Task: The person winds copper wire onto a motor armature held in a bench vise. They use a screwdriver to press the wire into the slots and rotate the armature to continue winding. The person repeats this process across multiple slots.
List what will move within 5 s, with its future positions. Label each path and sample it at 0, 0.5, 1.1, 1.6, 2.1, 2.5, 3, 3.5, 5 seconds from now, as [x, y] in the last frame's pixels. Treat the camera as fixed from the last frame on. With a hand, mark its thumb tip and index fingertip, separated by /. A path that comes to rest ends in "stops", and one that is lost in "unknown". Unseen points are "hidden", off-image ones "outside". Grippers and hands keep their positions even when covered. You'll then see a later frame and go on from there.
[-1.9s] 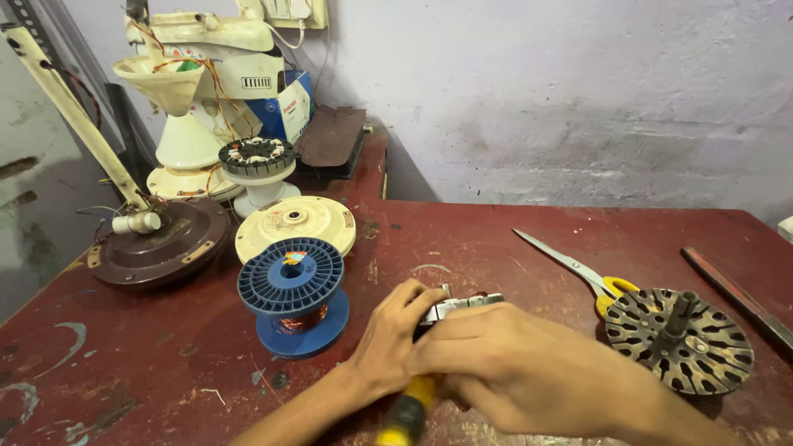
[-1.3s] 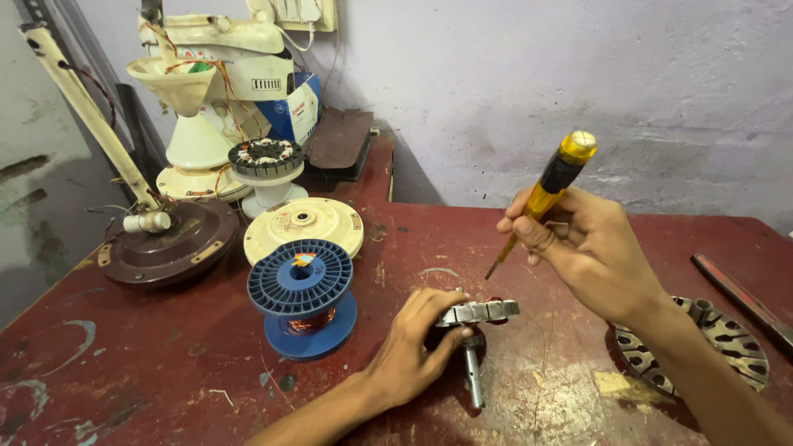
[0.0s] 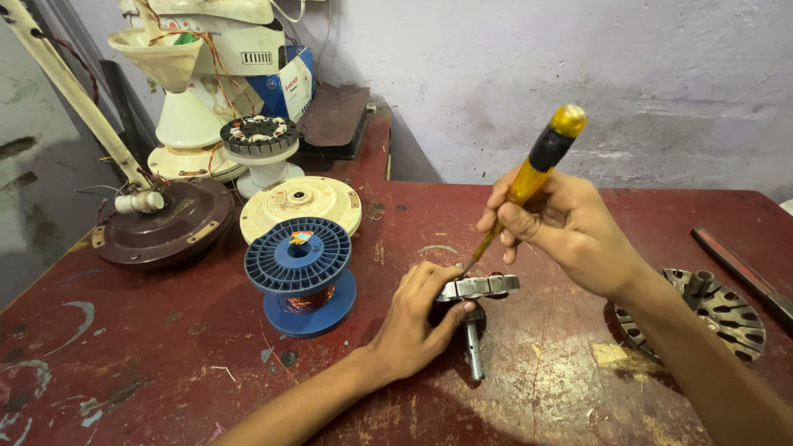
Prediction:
yellow and black screwdriver: [523, 190] [484, 237] [549, 182] [546, 170] [546, 171] [546, 162] [509, 192] [544, 197] [569, 219]
thin copper wire strand: hidden hidden hidden hidden hidden hidden hidden [509, 259] [475, 292]
right hand: [505, 210]/[491, 210] [465, 264]/[454, 264] [532, 203]/[519, 204] [532, 183]/[516, 190] [533, 179]/[515, 188] [537, 168]/[523, 180] [489, 219]/[481, 227] [529, 210]/[509, 222] [543, 224]/[527, 233]

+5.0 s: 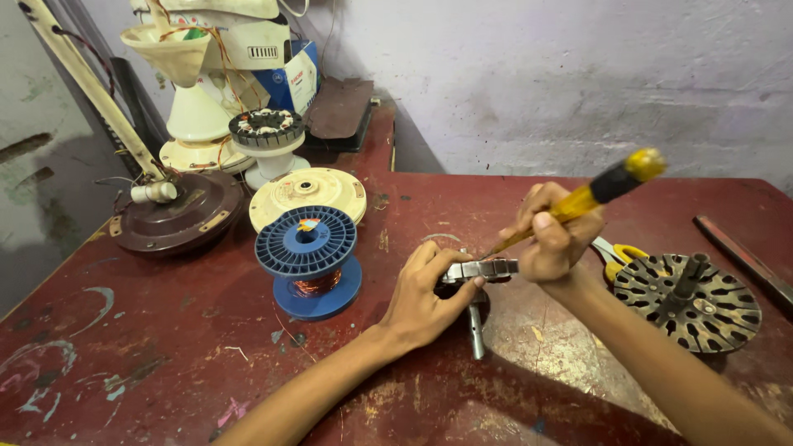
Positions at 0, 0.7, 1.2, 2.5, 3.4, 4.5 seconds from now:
yellow and black screwdriver: [570, 207] [407, 243] [495, 221] [563, 252] [560, 272] [560, 272]
silver motor armature with shaft: [476, 279] [476, 325] [468, 276] [477, 274] stops
thin copper wire strand: [477, 278] [48, 40] hidden hidden hidden hidden
left hand: [479, 283]/[467, 265] [460, 287]/[450, 275] [477, 276]/[469, 250] [478, 278]/[463, 261] [476, 286]/[458, 236] [445, 290]/[474, 243]
right hand: [544, 212]/[529, 222] [399, 264]/[430, 256] [478, 227]/[477, 234] [546, 249]/[571, 254] [560, 204]/[546, 202] [489, 299]/[504, 308]

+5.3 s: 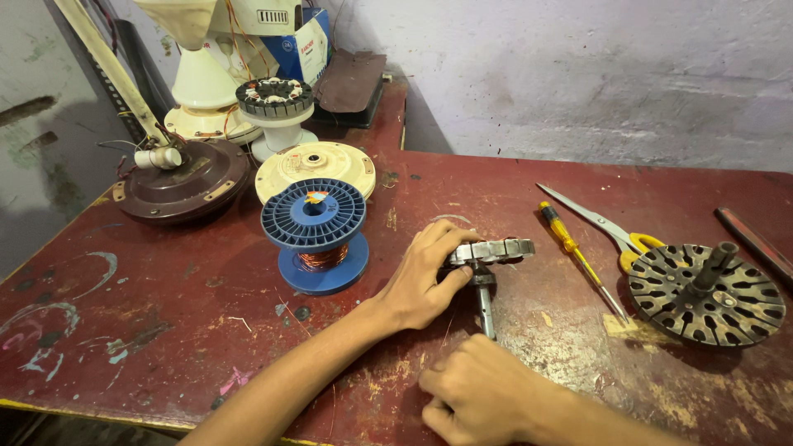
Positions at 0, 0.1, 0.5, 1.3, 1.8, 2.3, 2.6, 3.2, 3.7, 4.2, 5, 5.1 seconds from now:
silver motor armature with shaft: [484, 260] [484, 261] [484, 261] [484, 261] [479, 258] [479, 257] [476, 252] [473, 247] [475, 245] [478, 243] [478, 251] [478, 252]
thin copper wire strand: [449, 325] [448, 327] [452, 325] [451, 322] [543, 225] [511, 354] [510, 384] [501, 379] [500, 374] [523, 373] [510, 378] [517, 387]
left hand: [468, 273]/[474, 240] [470, 273]/[475, 242] [475, 270]/[477, 241] [471, 276]/[476, 240] [462, 272]/[459, 240] [466, 270]/[463, 240] [460, 267]/[457, 237] [456, 263]/[456, 231] [459, 261]/[458, 228] [452, 264]/[458, 226] [453, 271]/[458, 231] [452, 270]/[458, 233]
right hand: [434, 412]/[453, 400] [432, 419]/[451, 407] [432, 440]/[453, 424] [432, 440]/[450, 426] [638, 167]/[631, 179] [536, 220]/[522, 228] [536, 224]/[512, 227] [535, 215]/[509, 229] [538, 212]/[511, 226] [544, 224]/[546, 223] [567, 420]/[549, 433] outside

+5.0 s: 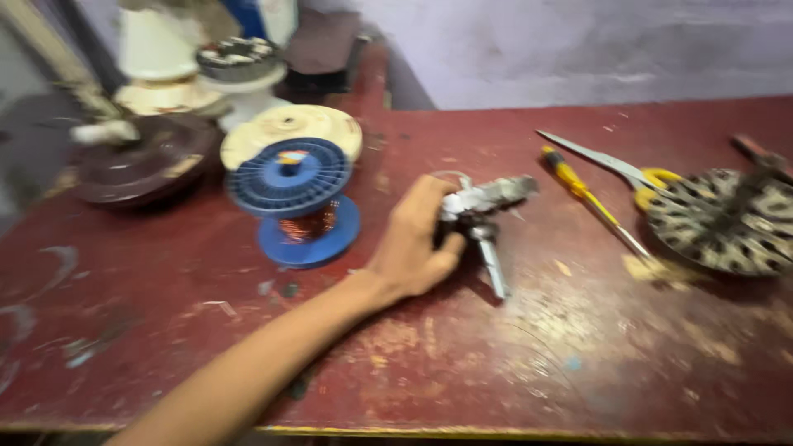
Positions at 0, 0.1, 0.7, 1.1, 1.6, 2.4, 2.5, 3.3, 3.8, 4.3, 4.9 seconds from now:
thin copper wire strand: [533, 337] [542, 345] [543, 347] [541, 345] [538, 354] [473, 272] [472, 273] [562, 255] [554, 288] [550, 274] [576, 244]
left hand: [454, 234]/[456, 190] [453, 234]/[456, 193] [455, 234]/[457, 196] [454, 232]/[457, 195] [455, 234]/[456, 195] [456, 236]/[466, 169] [453, 237]/[465, 170] [469, 260]/[475, 233] [492, 260]/[503, 221] [494, 274]/[504, 219] [495, 264]/[506, 217]
right hand: [604, 376]/[582, 392] [624, 404]/[600, 420] [616, 390]/[586, 408] [603, 363]/[571, 381] [541, 228]/[509, 245] [481, 332]/[467, 306] [482, 340]/[466, 309] [569, 150]/[575, 173] [551, 158]/[581, 199] [529, 160]/[561, 190] [526, 146]/[556, 174]

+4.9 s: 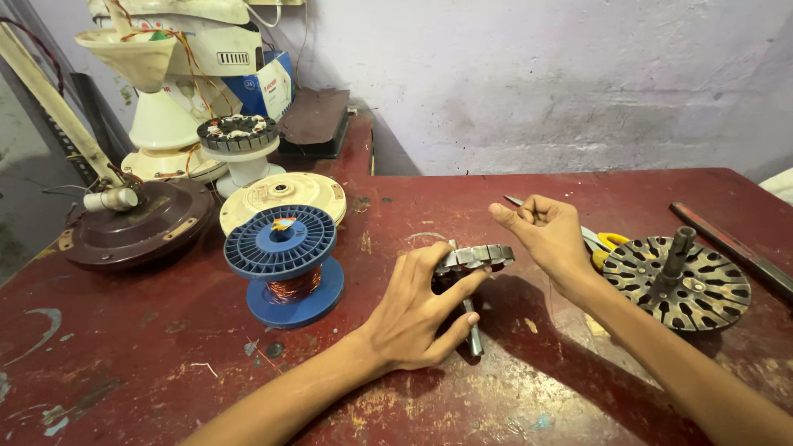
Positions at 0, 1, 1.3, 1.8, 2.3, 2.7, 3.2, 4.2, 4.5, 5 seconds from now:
thin copper wire strand: [549, 297] [466, 284] [469, 280] [474, 279] [462, 308] [461, 310] [458, 324] [439, 347] [453, 289] [452, 323]
left hand: [473, 318]/[481, 273] [444, 275]/[460, 239] [441, 266]/[455, 248] [440, 266]/[456, 249] [451, 280]/[453, 248] [455, 286]/[455, 247] [457, 293]/[456, 248] [463, 294]/[453, 247] [462, 294]/[452, 247] [450, 295]/[451, 246]
right hand: [497, 207]/[526, 232] [472, 295]/[483, 312] [475, 287]/[488, 310] [465, 301]/[497, 321] [457, 337]/[488, 348] [459, 342]/[488, 354] [460, 366]/[491, 376] [437, 392]/[479, 398] [448, 332]/[426, 305] [459, 352]/[478, 357]

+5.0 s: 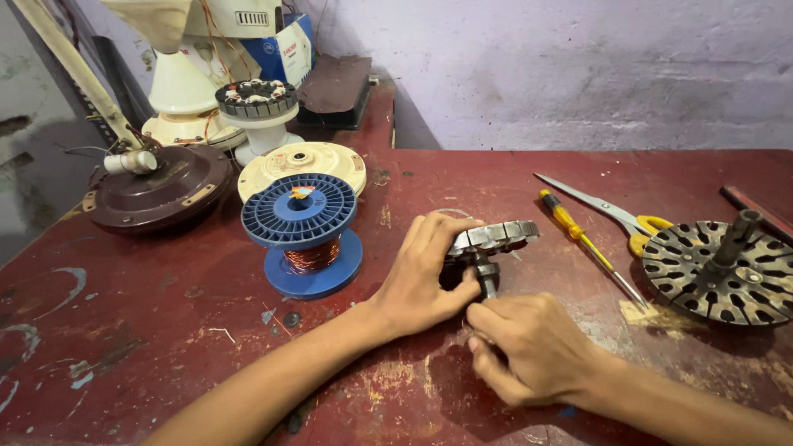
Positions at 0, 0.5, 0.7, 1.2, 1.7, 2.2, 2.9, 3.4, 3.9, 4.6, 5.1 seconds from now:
yellow and black screwdriver: [584, 239] [584, 239] [584, 239] [584, 239] [584, 239] [578, 229] [664, 182] [612, 291] [590, 332] [594, 314] [523, 364]
thin copper wire strand: [471, 304] [463, 285] [462, 281] [488, 297] [505, 269] [514, 253] hidden hidden hidden hidden hidden
right hand: [476, 333]/[496, 339] [456, 341]/[482, 345] [453, 349]/[481, 352] [535, 321]/[525, 317] [585, 212]/[589, 261] [580, 227]/[618, 240] [617, 183]/[602, 186] [555, 274]/[560, 260] [550, 305]/[566, 300] [547, 287]/[555, 275] [506, 313]/[507, 316]

